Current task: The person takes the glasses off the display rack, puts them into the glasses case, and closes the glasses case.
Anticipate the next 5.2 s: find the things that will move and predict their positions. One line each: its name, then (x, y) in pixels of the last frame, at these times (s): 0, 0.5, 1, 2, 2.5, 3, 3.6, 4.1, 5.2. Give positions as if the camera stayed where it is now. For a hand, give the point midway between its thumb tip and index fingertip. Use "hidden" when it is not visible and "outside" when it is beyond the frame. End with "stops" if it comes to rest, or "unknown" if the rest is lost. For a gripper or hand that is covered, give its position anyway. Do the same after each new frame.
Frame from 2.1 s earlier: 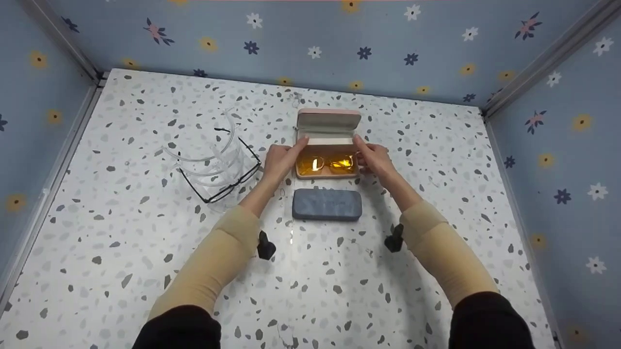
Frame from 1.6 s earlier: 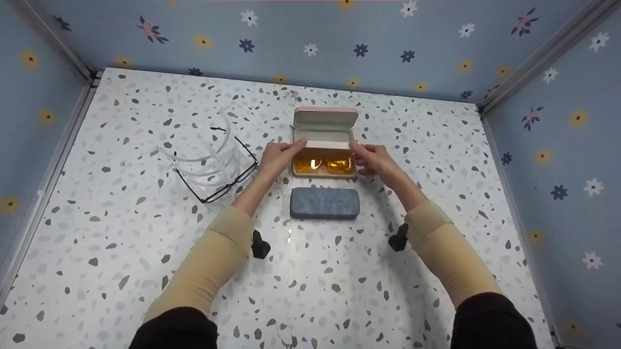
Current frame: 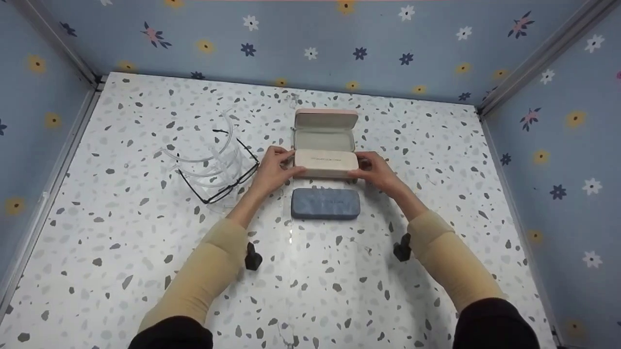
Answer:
beige glasses case: (326, 164) (325, 168) (324, 173) (321, 179) stops
black-framed glasses: (233, 186) (233, 186) (233, 186) (233, 186) (233, 186) (233, 186) (229, 187) (244, 194) (308, 196)
left hand: (292, 154) (293, 160) (292, 161) (229, 184) (192, 188) (193, 195) (198, 197) (219, 209) (280, 211)
right hand: (340, 160) (341, 166) (341, 163) (289, 148) (266, 151) (248, 154) (246, 160) (256, 160) (315, 162)

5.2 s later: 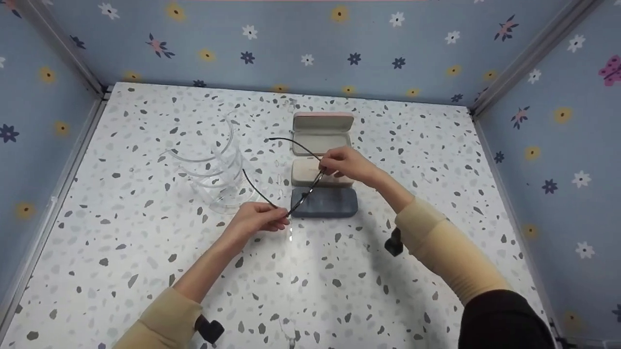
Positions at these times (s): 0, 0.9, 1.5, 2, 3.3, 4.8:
black-framed glasses: (307, 193) (315, 173) (318, 169) stops
left hand: (281, 209) (280, 164) (282, 154) (282, 146) (293, 151) (293, 153)
right hand: (313, 161) (338, 161) (340, 158) (342, 156) (344, 147) (328, 156)

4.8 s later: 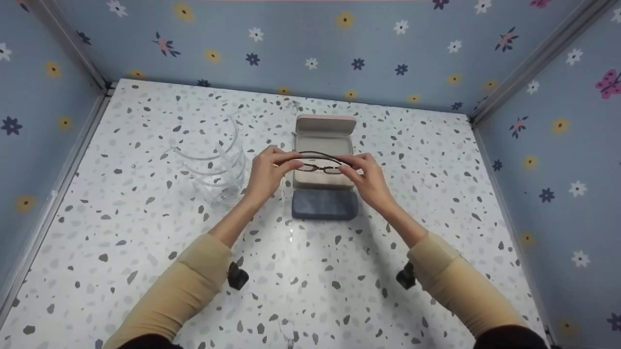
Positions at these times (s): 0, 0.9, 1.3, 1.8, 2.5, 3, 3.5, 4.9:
black-framed glasses: (320, 167) (326, 167) (325, 158) (326, 147) (328, 140) (326, 143) stops
left hand: (296, 154) (294, 153) (293, 144) (295, 135) (298, 129) (297, 132) (296, 133) (293, 118)
right hand: (331, 158) (337, 154) (340, 152) (339, 146) (338, 138) (337, 140) (340, 138) (345, 124)

